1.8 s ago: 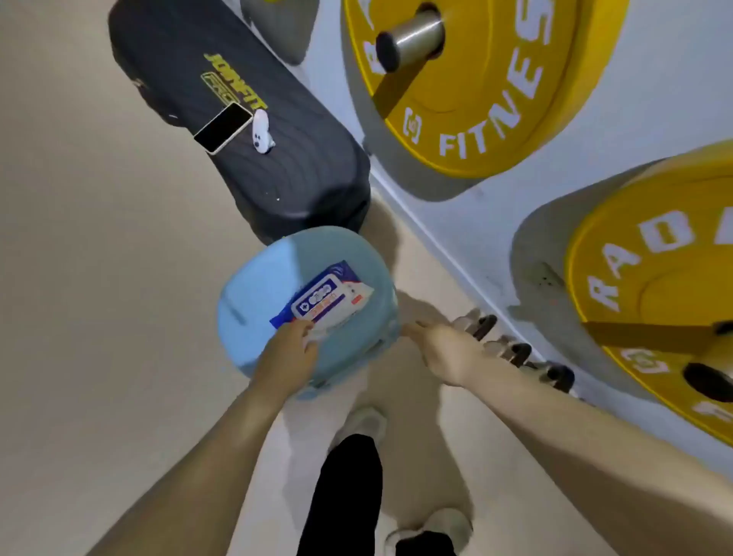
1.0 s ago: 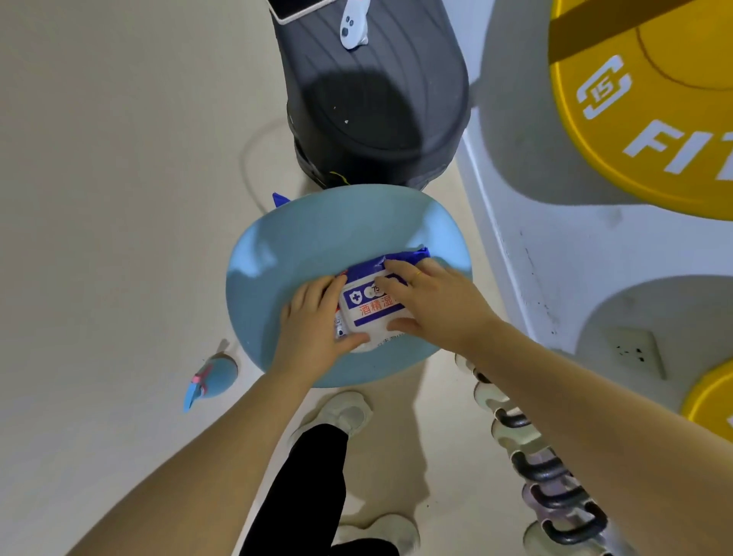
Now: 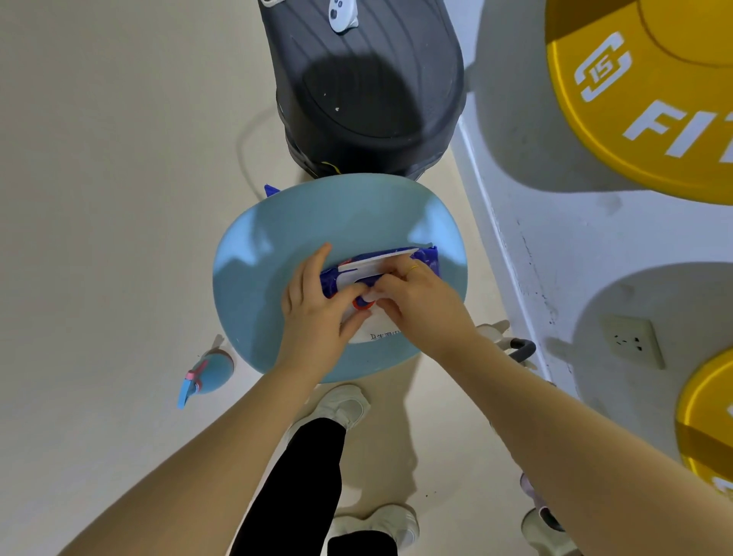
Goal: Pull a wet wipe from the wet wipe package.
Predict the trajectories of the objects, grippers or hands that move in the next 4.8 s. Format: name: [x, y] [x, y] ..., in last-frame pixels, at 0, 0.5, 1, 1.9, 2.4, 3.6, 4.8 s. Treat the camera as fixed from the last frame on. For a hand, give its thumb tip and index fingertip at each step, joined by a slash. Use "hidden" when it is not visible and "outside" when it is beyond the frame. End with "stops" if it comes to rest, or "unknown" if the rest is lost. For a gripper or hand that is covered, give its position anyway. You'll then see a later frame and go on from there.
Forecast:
blue and white wet wipe package: [376, 291] [377, 292] [377, 294] [378, 302] [366, 309] stops
white wet wipe: hidden [373, 293] [383, 300] [381, 308] [381, 304] [396, 331] [429, 330]
left hand: [367, 301]/[361, 288] [374, 304]/[367, 295] [376, 300]/[377, 296] [374, 309]/[370, 304] [376, 315]/[370, 296] [413, 323]/[405, 303] [404, 341]/[388, 351]
right hand: [380, 305]/[382, 303] [387, 291]/[391, 302] [389, 290]/[378, 291] [393, 290]/[383, 293] [391, 293]/[390, 292] [397, 305]/[399, 310] [461, 289]/[478, 328]

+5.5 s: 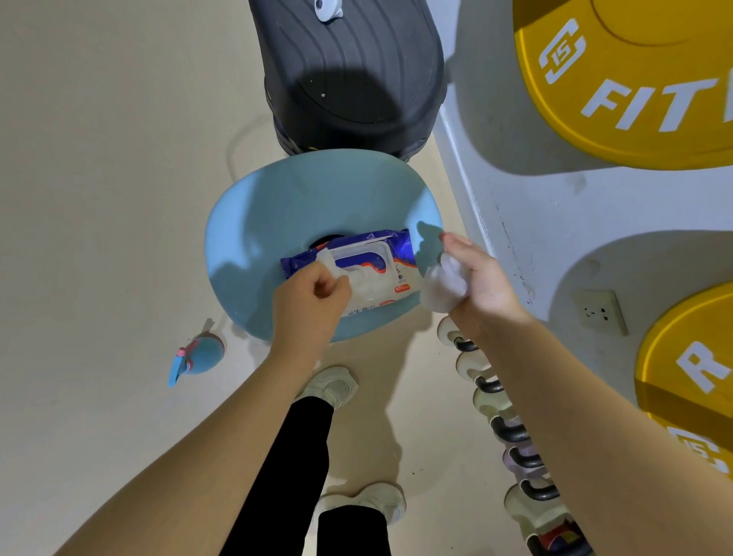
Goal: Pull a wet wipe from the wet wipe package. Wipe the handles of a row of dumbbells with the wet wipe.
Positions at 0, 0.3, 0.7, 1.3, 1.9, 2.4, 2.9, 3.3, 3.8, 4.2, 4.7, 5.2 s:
blue and white wet wipe package: [353, 272] [353, 269] [349, 269] [352, 270] [356, 271] [356, 269] [376, 257] hidden hidden hidden hidden hidden
white wet wipe: [444, 283] hidden hidden hidden hidden [455, 279] [497, 376] [485, 353] [494, 354] [486, 350] [464, 351] [460, 348]
left hand: [340, 278]/[327, 297] [365, 275]/[360, 258] [365, 301]/[356, 279] [344, 301]/[343, 279] [345, 291]/[339, 283] [395, 297]/[396, 288] [503, 382]/[499, 372] [492, 344]/[489, 351] [511, 333]/[504, 334] [478, 342]/[482, 338] [476, 343]/[477, 332] [471, 315]/[469, 326]
right hand: [439, 233]/[423, 228] [413, 251]/[376, 225] [398, 251]/[381, 242] [403, 252]/[391, 250] [387, 297]/[369, 272] [459, 280]/[451, 251] [512, 371]/[504, 363] [516, 346]/[506, 350] [499, 357]/[495, 359] [489, 349]/[480, 345] [467, 344]/[466, 332] [458, 343]/[475, 339]

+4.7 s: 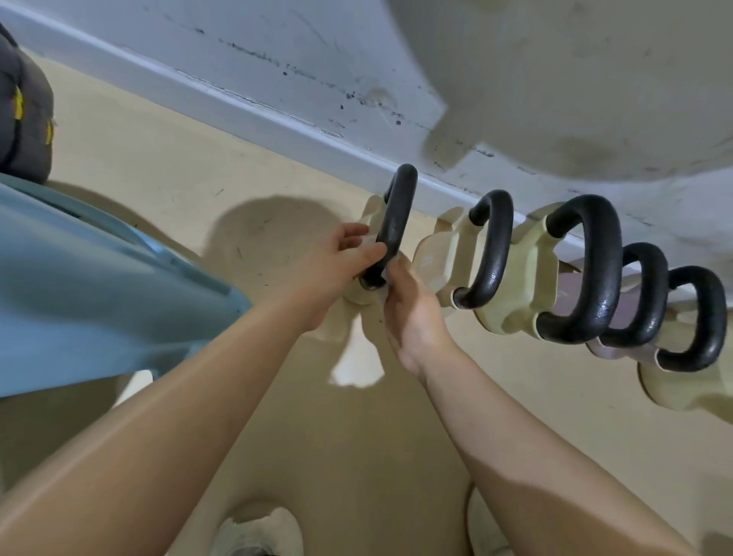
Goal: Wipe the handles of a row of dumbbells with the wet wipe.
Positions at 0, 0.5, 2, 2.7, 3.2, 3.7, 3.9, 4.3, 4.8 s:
white wet wipe: [387, 281] [376, 284] [369, 225] [372, 241] [374, 253] [387, 193] [418, 174] [417, 163] [395, 157]
left hand: [387, 248]/[377, 233] [336, 218]/[360, 239] [343, 246]/[367, 254] [321, 258]/[338, 242] [339, 250]/[358, 246] [377, 227]/[397, 239] [381, 220]/[403, 240] [399, 205]/[401, 190] [401, 211]/[406, 193]
right hand: [379, 265]/[360, 250] [359, 278]/[384, 247] [391, 242]/[379, 245] [374, 295]/[376, 290] [378, 247]/[368, 211] [386, 214]/[408, 171] [407, 178]/[408, 162] [417, 163]/[376, 190] [401, 159]/[392, 170]

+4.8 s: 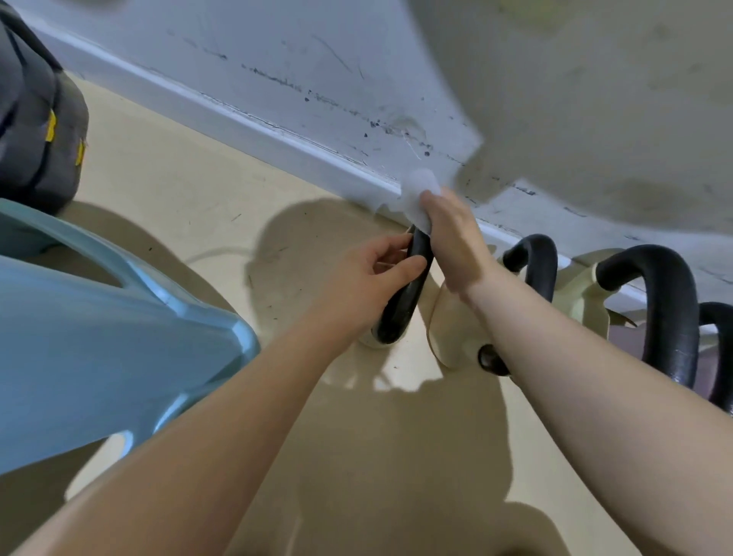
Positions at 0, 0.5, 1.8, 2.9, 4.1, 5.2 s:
white wet wipe: [418, 195] [380, 239] [432, 222] [412, 243] [422, 238] [503, 383]
left hand: [421, 259]/[428, 238] [388, 280]/[382, 282] [428, 258]/[432, 250] [329, 239]/[368, 264] [316, 258]/[359, 276] [507, 342]/[504, 359]
right hand: [426, 197]/[414, 209] [385, 230]/[416, 257] [437, 201]/[415, 215] [385, 253]/[375, 274] [393, 248]/[390, 270] [504, 388]/[488, 400]

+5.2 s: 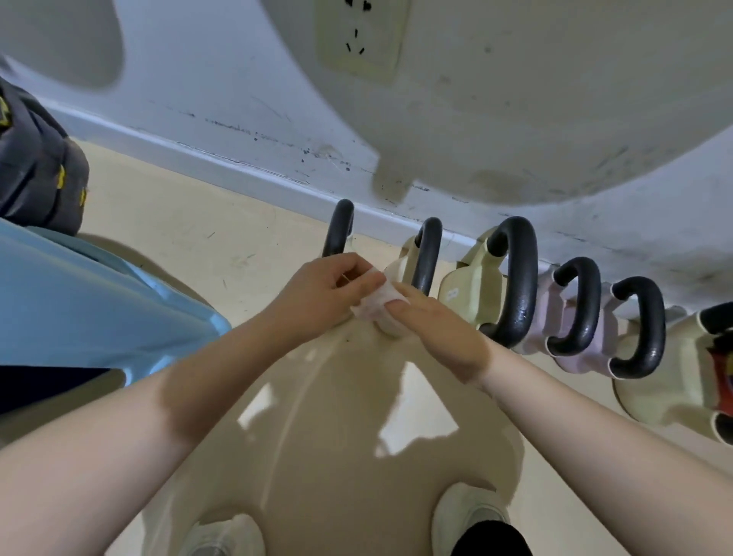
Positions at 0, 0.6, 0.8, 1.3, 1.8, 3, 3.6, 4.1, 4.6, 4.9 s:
white wet wipe: [377, 298] [471, 332] [438, 297] [403, 316] [394, 297] [419, 272] [424, 253] [428, 240] [431, 232] [430, 223]
left hand: [379, 273]/[380, 286] [404, 256]/[413, 273] [424, 257]/[420, 269] [410, 263]/[424, 270] [387, 247]/[404, 254] [411, 275]/[418, 261] [423, 274]/[428, 243] [422, 272]/[424, 245] stops
right hand: [378, 301]/[360, 304] [496, 290]/[478, 307] [444, 281]/[427, 281] [392, 308]/[392, 295] [396, 283]/[412, 270] [415, 268]/[433, 241] [420, 255]/[434, 227] [436, 231]/[436, 207] [437, 222]/[425, 218] [436, 219]/[421, 222]

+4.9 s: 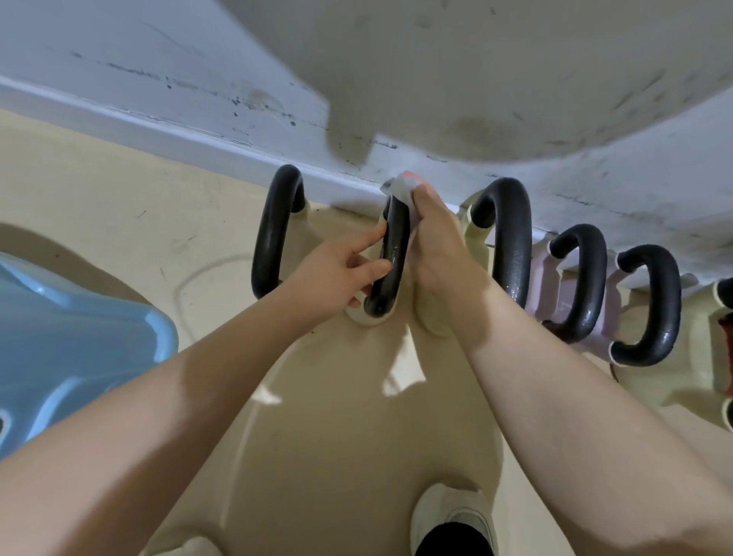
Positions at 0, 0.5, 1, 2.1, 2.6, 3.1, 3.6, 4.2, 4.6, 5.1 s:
white wet wipe: [400, 190] [374, 213] [382, 214] [362, 311] [353, 288] [382, 239] [391, 225] [369, 271] [368, 279] [364, 299]
left hand: [386, 259]/[388, 219] [386, 260]/[379, 234] [385, 262]/[383, 261] [335, 231]/[343, 260] [336, 247]/[350, 270] [350, 245]/[374, 255] [345, 266]/[371, 263] [336, 247]/[359, 248] [339, 252]/[354, 269] [343, 254]/[365, 276]
right hand: [406, 185]/[389, 190] [381, 195]/[380, 216] [383, 187]/[394, 212] [374, 282]/[387, 292] [374, 317]/[369, 301] [378, 238]/[396, 209] [394, 196]/[374, 220] [371, 264]/[369, 266] [363, 260]/[371, 265] [359, 305]/[372, 306]

